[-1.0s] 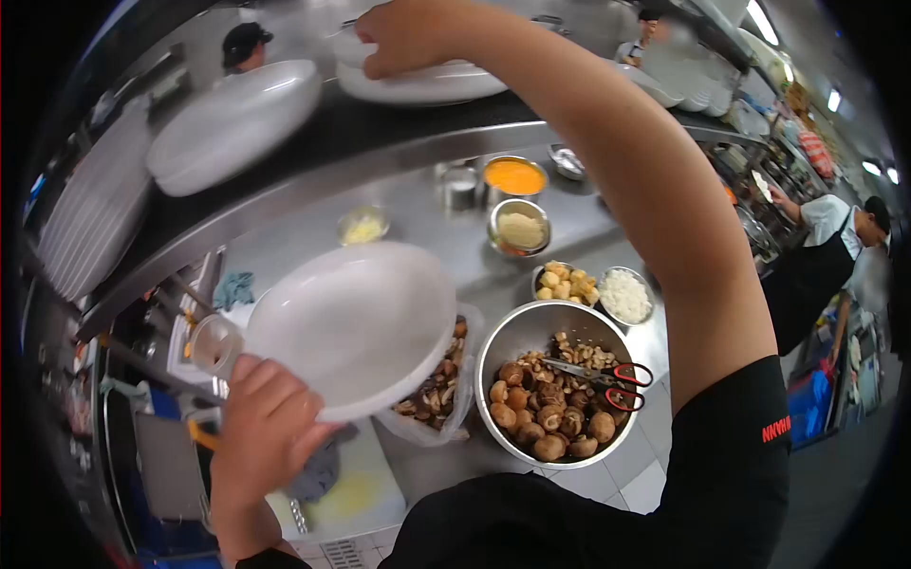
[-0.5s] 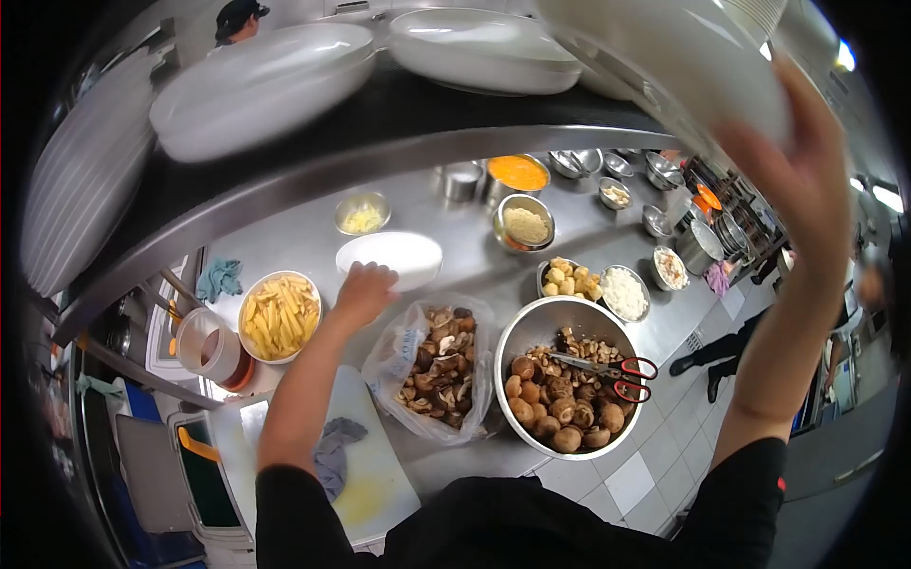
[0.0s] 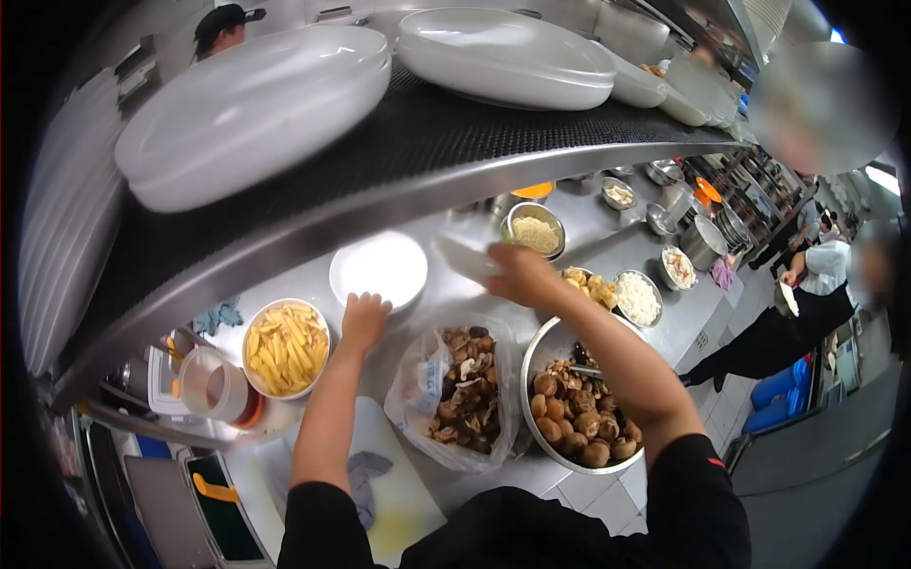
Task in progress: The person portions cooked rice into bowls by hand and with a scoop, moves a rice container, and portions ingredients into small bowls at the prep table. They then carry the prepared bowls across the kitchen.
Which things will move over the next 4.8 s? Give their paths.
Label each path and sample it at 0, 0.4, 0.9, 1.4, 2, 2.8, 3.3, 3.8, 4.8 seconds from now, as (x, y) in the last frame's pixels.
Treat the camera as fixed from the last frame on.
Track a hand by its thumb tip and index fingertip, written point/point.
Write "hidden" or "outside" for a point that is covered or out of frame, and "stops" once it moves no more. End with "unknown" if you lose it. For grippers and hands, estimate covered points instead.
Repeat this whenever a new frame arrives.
white oval dish: (379, 272) (308, 243) stops
white oval dish: (468, 259) (446, 232) (369, 208) stops
steel bowl of plain rice: (636, 299) (636, 299) (636, 299) (636, 299) (636, 299) (636, 299) (634, 299) (617, 298) (682, 383)
left hand: (385, 310)/(385, 310) (400, 331)/(394, 310) (597, 386)/(590, 362) (696, 464)/(696, 445) (659, 439)/(653, 428) (608, 413)/(605, 408) (577, 424)/(576, 419) (588, 414)/(587, 409) (729, 368)/(725, 361)
right hand: (489, 280)/(494, 260) (437, 247)/(437, 246) (596, 326)/(591, 310) (685, 359)/(681, 353) (663, 361)/(661, 352) (609, 303)/(602, 293) (622, 269)/(616, 264) (661, 296)/(657, 291) (735, 377)/(736, 382)

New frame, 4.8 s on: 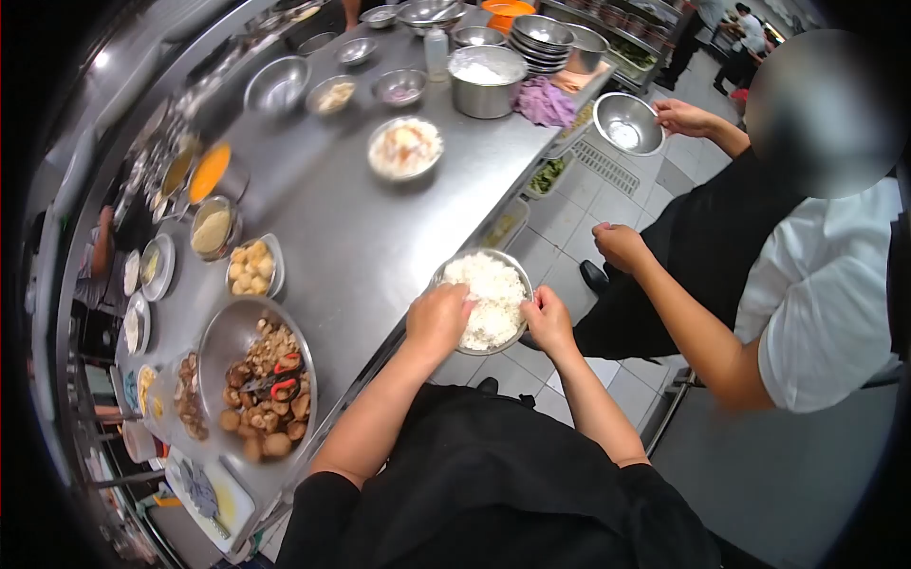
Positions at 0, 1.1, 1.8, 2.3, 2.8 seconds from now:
steel bowl of plain rice: (484, 300) (548, 231) (637, 229) (684, 184) (722, 174)
steel bowl of rice with brown sauce: (404, 148) (404, 148) (586, 128) (667, 107) (706, 89)
left hand: (472, 300)/(463, 286) (423, 170)/(427, 178) (575, 137)/(574, 139) (660, 110)/(659, 115) (700, 88)/(699, 92)
right hand: (524, 299)/(535, 306) (587, 207)/(594, 211) (667, 220)/(670, 223) (712, 173)/(714, 176) (741, 159)/(743, 161)

